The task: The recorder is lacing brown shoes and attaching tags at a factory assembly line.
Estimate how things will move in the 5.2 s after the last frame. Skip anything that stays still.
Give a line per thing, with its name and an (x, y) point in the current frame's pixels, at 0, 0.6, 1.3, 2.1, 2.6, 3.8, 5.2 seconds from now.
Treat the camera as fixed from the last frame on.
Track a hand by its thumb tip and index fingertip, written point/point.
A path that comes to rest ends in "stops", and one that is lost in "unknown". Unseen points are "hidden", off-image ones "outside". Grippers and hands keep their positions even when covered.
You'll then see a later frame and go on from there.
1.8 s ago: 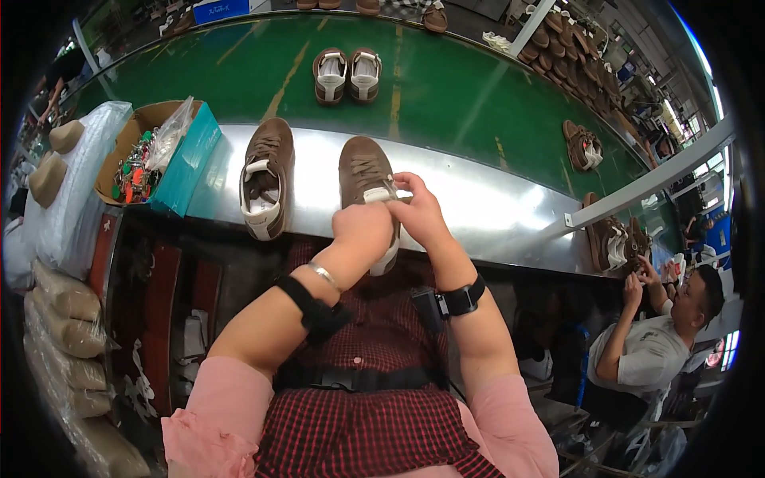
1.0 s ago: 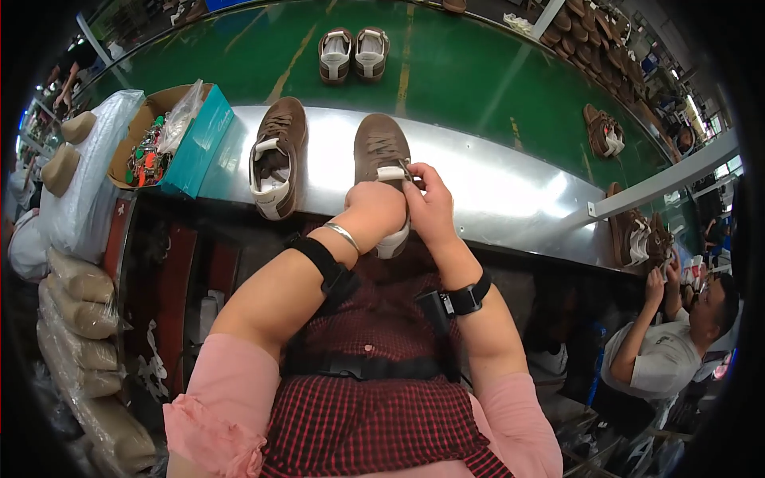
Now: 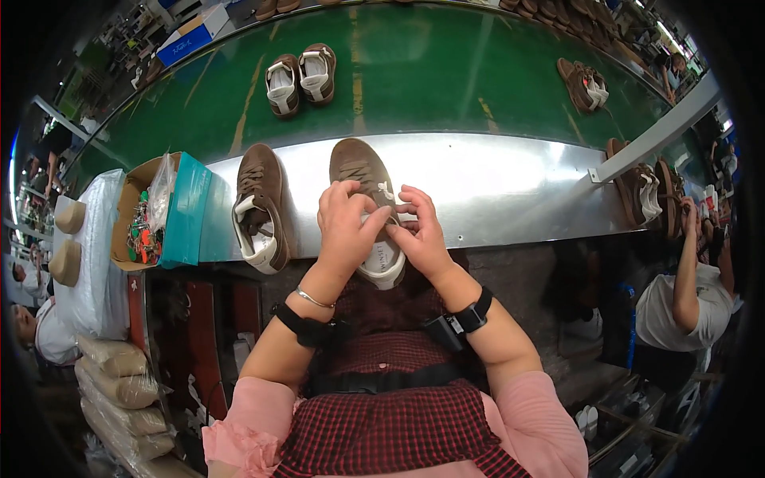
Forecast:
brown sneaker with white heel: (261, 207) (261, 207) (261, 207) (261, 207) (262, 197) (356, 68) (356, 68)
brown sneaker with white heel: (367, 212) (367, 210) (365, 210) (363, 211) (350, 201) (399, 73) (399, 73)
left hand: (382, 213)/(370, 208) (372, 206)/(371, 200) (357, 220)/(360, 202) (350, 217)/(350, 200) (310, 236)/(286, 221) (416, 110)/(406, 108) (294, 217)/(291, 212)
right hand: (389, 229)/(399, 194) (388, 227)/(391, 202) (386, 228)/(391, 200) (375, 218)/(362, 185) (351, 201)/(360, 167) (484, 179)/(485, 175) (462, 210)/(464, 204)

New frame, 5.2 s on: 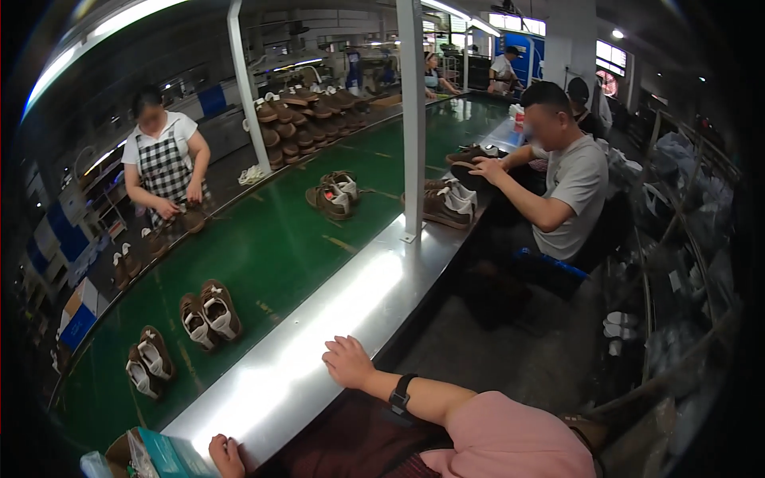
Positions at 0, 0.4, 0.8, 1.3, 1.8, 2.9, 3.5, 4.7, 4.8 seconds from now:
left hand: (235, 444)/(231, 442) (228, 442)/(224, 443) (227, 440)/(224, 441) outside/(215, 477) (276, 423)/(268, 421) (278, 422)/(272, 420) (283, 418)/(276, 415) (288, 411)/(281, 409) (289, 410)/(283, 408)
right hand: (329, 363)/(327, 358) (330, 362)/(328, 355) (331, 360)/(329, 353) (330, 360)/(327, 352) (330, 357)/(327, 352) (335, 355)/(333, 351) (338, 352)/(337, 347) (343, 348)/(341, 343) (344, 347)/(342, 342)

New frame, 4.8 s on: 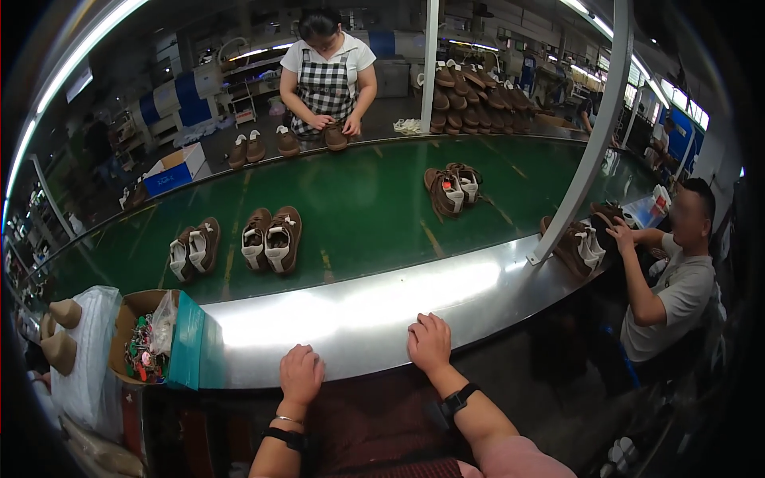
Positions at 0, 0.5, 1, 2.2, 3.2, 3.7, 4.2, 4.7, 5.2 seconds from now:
left hand: (320, 362)/(315, 357) (323, 359)/(319, 354) (327, 359)/(323, 353) (333, 357)/(329, 351) (337, 355)/(333, 349) (339, 355)/(335, 349) stops
right hand: (411, 334)/(412, 328) (414, 332)/(415, 327) (417, 330)/(418, 326) (422, 328)/(423, 324) (425, 327)/(426, 321) stops

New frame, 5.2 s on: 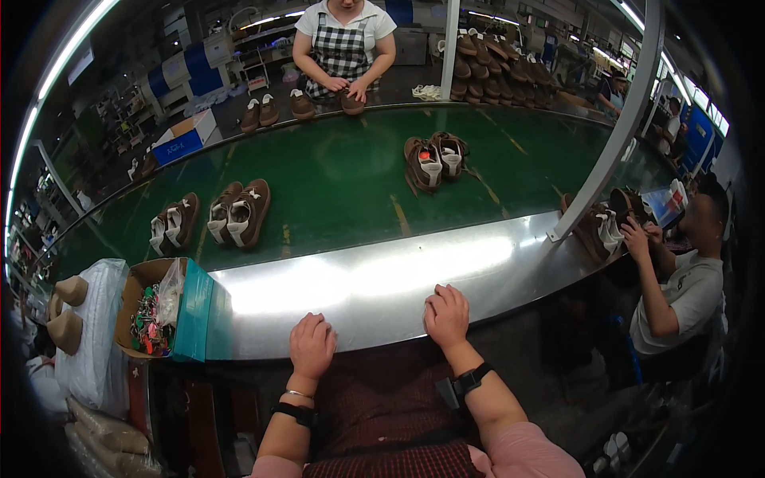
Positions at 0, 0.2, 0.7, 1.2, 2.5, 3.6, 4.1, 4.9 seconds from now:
brown sneaker with loose laces: (422, 164) (422, 164) (422, 164) (422, 164) (397, 155) (334, 312) (354, 302) (346, 287)
brown sneaker with loose laces: (448, 155) (448, 155) (448, 155) (448, 155) (422, 142) (419, 254) stops
metal clip with orange tag: (424, 155) (424, 155) (424, 155) hidden (398, 145) (376, 222) (353, 306) (351, 292)
left hand: (332, 333)/(328, 326) (332, 333)/(328, 326) (335, 333)/(331, 325) (337, 330)/(332, 324) (299, 333)/(293, 325) (380, 320)/(376, 302) (364, 312)/(352, 292) (360, 315)/(352, 297)
right hand: (429, 306)/(430, 300) (430, 305)/(431, 300) (432, 306)/(434, 300) (435, 304)/(437, 300) (421, 182)/(430, 170) (392, 326)/(392, 318) (373, 306)/(373, 287) (364, 294)/(368, 287)

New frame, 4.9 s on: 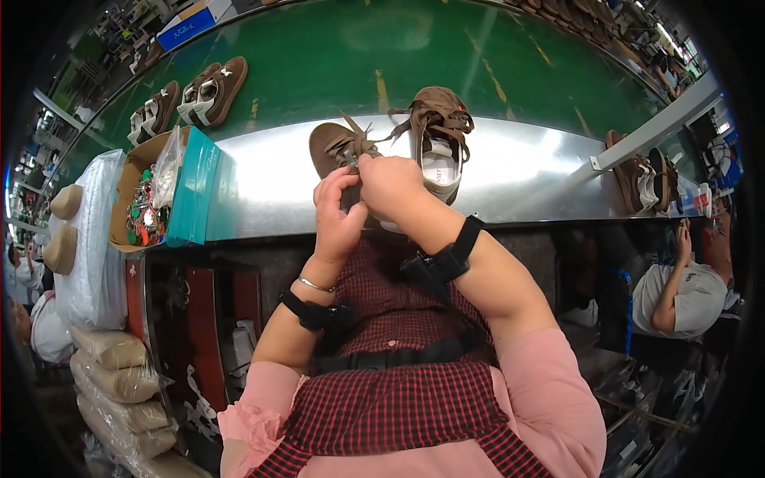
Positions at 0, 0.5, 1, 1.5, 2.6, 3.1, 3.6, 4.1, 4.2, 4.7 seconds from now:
brown sneaker with loose laces: (349, 167) (369, 180) stops
metal clip with orange tag: (365, 166) (366, 162) (344, 173) (342, 174) (346, 198) (356, 200) (350, 201) (359, 203) (364, 204) (388, 214)
metal clip with orange tag: (460, 110) (460, 110) (460, 110) hidden hidden (488, 137) (491, 142) (484, 138) (482, 138) (501, 192)
left hand: (362, 203)/(354, 179) (360, 193)/(352, 171) (331, 166)/(334, 160) (329, 160)/(332, 156) (342, 190)/(341, 183) (352, 194)/(349, 186) (346, 192)/(343, 185) (354, 193)/(352, 186) (359, 194)/(358, 187) (390, 222)/(384, 195)
right hand: (369, 178)/(375, 170) (382, 151)/(384, 154) (384, 156)/(387, 152) (349, 168)/(343, 160) (452, 118)/(456, 109) (471, 142)/(475, 138) (486, 152)/(480, 155) (466, 144)/(467, 137) (470, 146)/(472, 138) (472, 198)/(472, 178)

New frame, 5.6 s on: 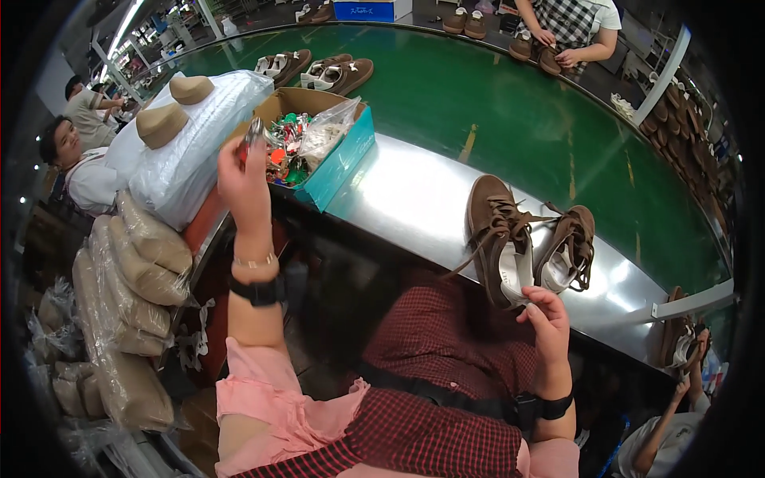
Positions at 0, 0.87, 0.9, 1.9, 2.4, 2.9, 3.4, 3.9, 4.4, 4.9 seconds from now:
brown sneaker with loose laces: (501, 241) (498, 298) (497, 302) (497, 309) (494, 308) (493, 308) (516, 322) (510, 322) (523, 328) (508, 320)
left hand: (263, 147)/(248, 137) (475, 333)/(491, 309) (474, 338)/(489, 316) (475, 329)/(474, 321) (454, 309)/(452, 309) (446, 360)/(436, 358) (458, 343)/(465, 334) (495, 353)/(495, 347) (510, 377)/(528, 362) (498, 358)/(492, 354)
right hand: (529, 304)/(532, 289) (457, 366)/(453, 362) (457, 369)/(452, 364) (524, 352)/(535, 341) (506, 357)/(513, 345) (522, 371)/(526, 367) (545, 387)/(550, 384) (554, 384)/(557, 383) (559, 436)/(569, 441) (597, 375)/(605, 369)

